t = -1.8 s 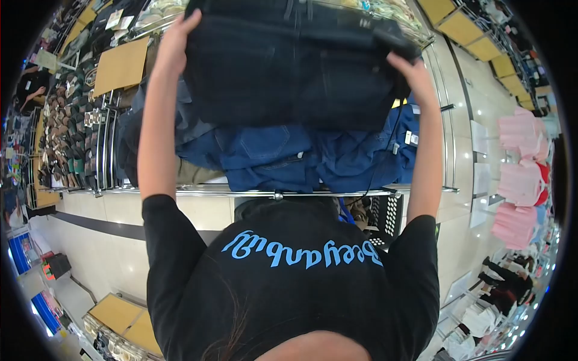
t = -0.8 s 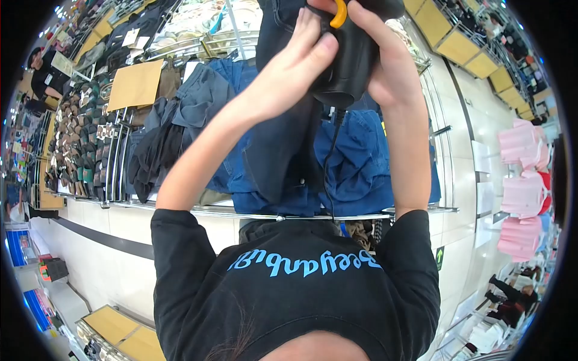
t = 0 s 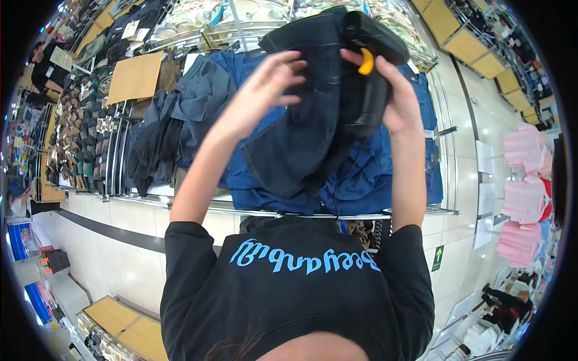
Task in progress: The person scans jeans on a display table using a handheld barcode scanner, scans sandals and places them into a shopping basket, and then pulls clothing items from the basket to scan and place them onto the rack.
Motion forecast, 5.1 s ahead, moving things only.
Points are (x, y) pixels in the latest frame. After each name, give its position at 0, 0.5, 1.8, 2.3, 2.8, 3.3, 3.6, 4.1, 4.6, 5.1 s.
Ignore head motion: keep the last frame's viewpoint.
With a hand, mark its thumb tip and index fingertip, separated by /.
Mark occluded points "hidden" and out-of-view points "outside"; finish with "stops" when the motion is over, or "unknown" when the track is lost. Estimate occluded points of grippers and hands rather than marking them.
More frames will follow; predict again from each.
black handheld barcode scanner: (374, 63) (364, 73) (405, 52) (409, 52) (422, 56) (355, 141) (366, 147) (359, 160) (351, 166) (341, 170)
black denim shorts: (303, 113) (294, 105) (269, 75) (275, 72) (277, 73) (289, 145) (291, 143) (289, 147) (285, 143) (285, 143)
left hand: (287, 67)/(296, 55) (249, 60)/(262, 65) (144, 39)/(147, 34) (146, 28)/(151, 23) (132, 37)/(139, 27) (231, 155)/(222, 148) (288, 134)/(288, 126) (306, 151)/(305, 146) (349, 129)/(335, 135) (352, 113)/(356, 117)
right hand: (381, 56)/(352, 45) (365, 67)/(341, 54) (413, 50)/(390, 32) (415, 47)/(395, 33) (433, 63)/(414, 40) (354, 134)/(348, 133) (367, 147)/(359, 141) (356, 161)/(350, 158) (345, 175)/(344, 167) (336, 187)/(339, 170)

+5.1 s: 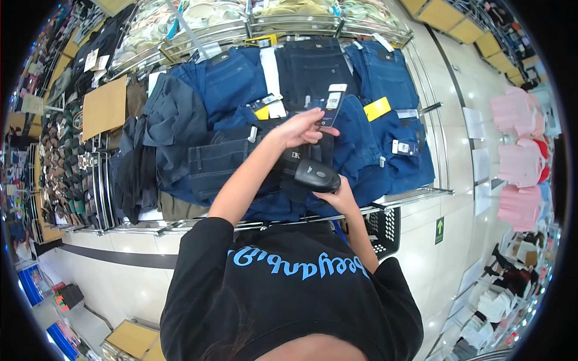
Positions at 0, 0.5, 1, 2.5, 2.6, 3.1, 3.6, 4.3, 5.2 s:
black handheld barcode scanner: (317, 176) (284, 186) (275, 196) (319, 137) (320, 133) (329, 119) (382, 190) (353, 127) (295, 182)
black denim shorts: (248, 158) (241, 155) (234, 163) (256, 154) (254, 157) (249, 116) (300, 103) (217, 120) (217, 120)
blue denim shorts: (269, 197) (269, 197) (269, 197) (269, 197) (269, 197) (269, 197) (269, 197) (269, 197) (232, 179)
left hand: (321, 112)/(326, 117) (289, 113)/(292, 112) (272, 116)/(277, 116) (208, 168)/(186, 165) (209, 177)/(195, 178) (207, 145)/(185, 116) (269, 24)/(269, 17) (278, 174)/(280, 150) (239, 191)/(240, 181)
right hand: (314, 195)/(316, 176) (292, 200)/(290, 182) (286, 208)/(285, 190) (314, 147)/(310, 144) (317, 137)/(313, 135) (341, 119)/(314, 112) (382, 187)/(373, 182) (346, 138)/(349, 137) (290, 194)/(300, 184)

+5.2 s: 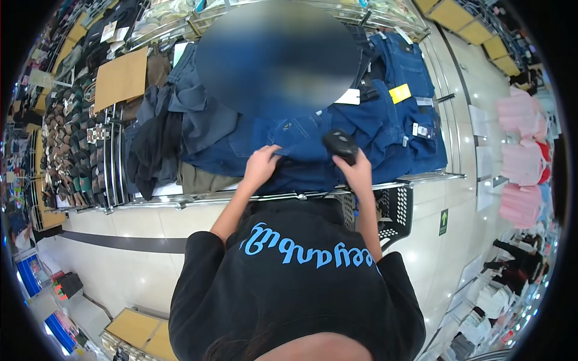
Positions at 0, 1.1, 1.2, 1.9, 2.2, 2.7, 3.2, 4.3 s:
black handheld barcode scanner: (340, 146) (339, 161) (336, 160) (329, 149) (328, 159) (350, 146) (358, 132) (341, 152)
blue denim shorts: (284, 137) (240, 141) (240, 141) (251, 160) (261, 161) (230, 114) (260, 118) (270, 143)
left hand: (280, 156)/(280, 147) (273, 163)/(269, 133) (278, 158)/(274, 124) (297, 166)/(293, 137) (284, 157)/(288, 149) (215, 63)/(234, 55) (245, 94)/(255, 74) (241, 152)/(230, 143)
right hand: (336, 157)/(344, 149) (330, 173)/(335, 174) (327, 172)/(333, 172) (323, 158)/(322, 153) (324, 166)/(322, 164) (345, 160)/(339, 141) (356, 147)/(350, 119) (336, 157)/(334, 154)

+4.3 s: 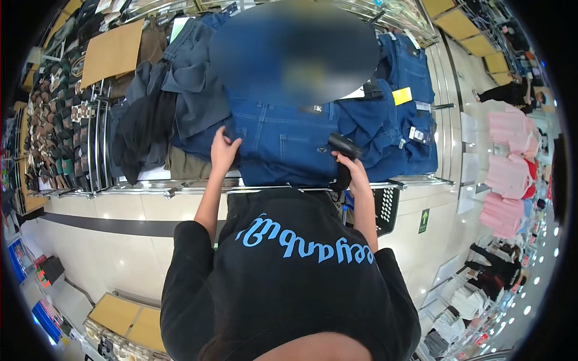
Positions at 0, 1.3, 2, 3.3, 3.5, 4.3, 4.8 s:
black handheld barcode scanner: (344, 151) (326, 143) (312, 144) (462, 169) (451, 162) (419, 113) (417, 98)
blue denim shorts: (284, 140) (257, 102) (272, 114) (412, 125) (407, 119) (382, 91) (363, 74)
blue denim shorts: hidden hidden hidden (278, 127) (229, 86) (177, 107) (178, 107)
left hand: (238, 140)/(227, 130) (225, 88)/(236, 83) (255, 122)/(251, 116) (254, 144)/(256, 139) (189, 91)/(192, 88) (172, 128)/(167, 121) (156, 111)/(157, 109)
right hand: (339, 155)/(336, 151) (316, 158)/(315, 141) (306, 160)/(308, 144) (463, 162)/(469, 153) (447, 151)/(456, 142) (406, 106)/(416, 90) (396, 98)/(408, 75)

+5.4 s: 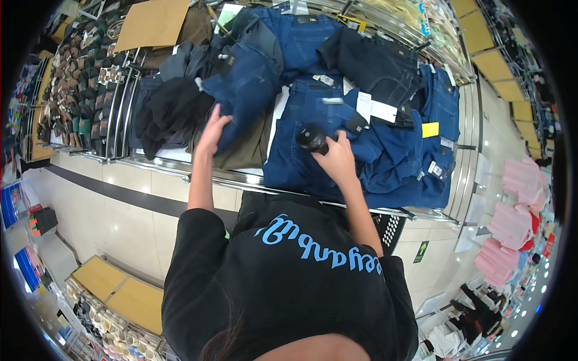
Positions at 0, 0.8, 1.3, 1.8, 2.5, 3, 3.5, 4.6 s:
black handheld barcode scanner: (312, 140) (313, 139) (320, 140) (417, 208) (455, 196) (453, 177) (419, 183) (491, 207)
blue denim shorts: (341, 125) (345, 128) (336, 130) (328, 141) (345, 140) (359, 145) (372, 150) (486, 216)
blue denim shorts: (242, 92) (274, 113) (259, 110) (266, 117) (315, 135) stops
left hand: (229, 116)/(222, 103) (264, 103)/(264, 99) (237, 110)/(237, 113) (273, 151)/(259, 149) (361, 159)/(356, 150) (361, 158)/(358, 151) (359, 156)/(357, 148) (451, 190)/(452, 182)
right hand: (317, 154)/(325, 140) (314, 151)/(320, 142) (318, 153)/(325, 143) (412, 203)/(410, 202) (451, 197)/(449, 196) (450, 175)/(445, 174) (417, 196)/(420, 187) (492, 208)/(489, 201)

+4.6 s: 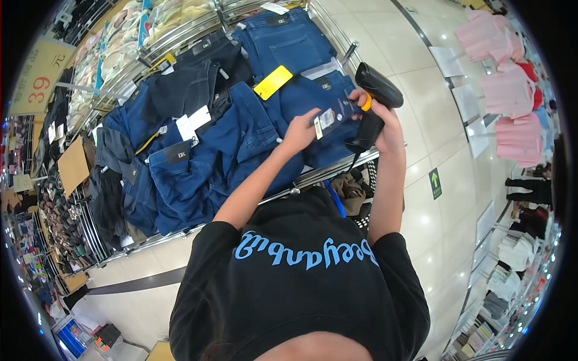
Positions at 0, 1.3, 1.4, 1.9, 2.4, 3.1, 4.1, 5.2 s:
black handheld barcode scanner: (373, 99) (301, 103) (297, 101) (296, 39) outside (378, 130) (321, 137) (319, 132)
blue denim shorts with pocket logo: (327, 113) (229, 142) (227, 144) (259, 125) (295, 7) (324, 117) (316, 110) (316, 110)
blue denim shorts with yellow tag: (248, 135) (248, 135) (248, 135) (248, 135) (248, 135) (248, 135) (241, 137) (203, 154)
left hand: (321, 125)/(319, 113) (179, 139)/(195, 123) (175, 146)/(191, 129) (190, 138)/(214, 124) outside (315, 163)/(312, 152) (268, 162)/(244, 131) (163, 160)/(170, 158)
right hand: (374, 100)/(362, 93) (300, 127)/(274, 89) (309, 122)/(278, 105) (292, 38)/(276, 39) outside (373, 136)/(374, 137) (316, 141)/(323, 147) (319, 142)/(317, 140)

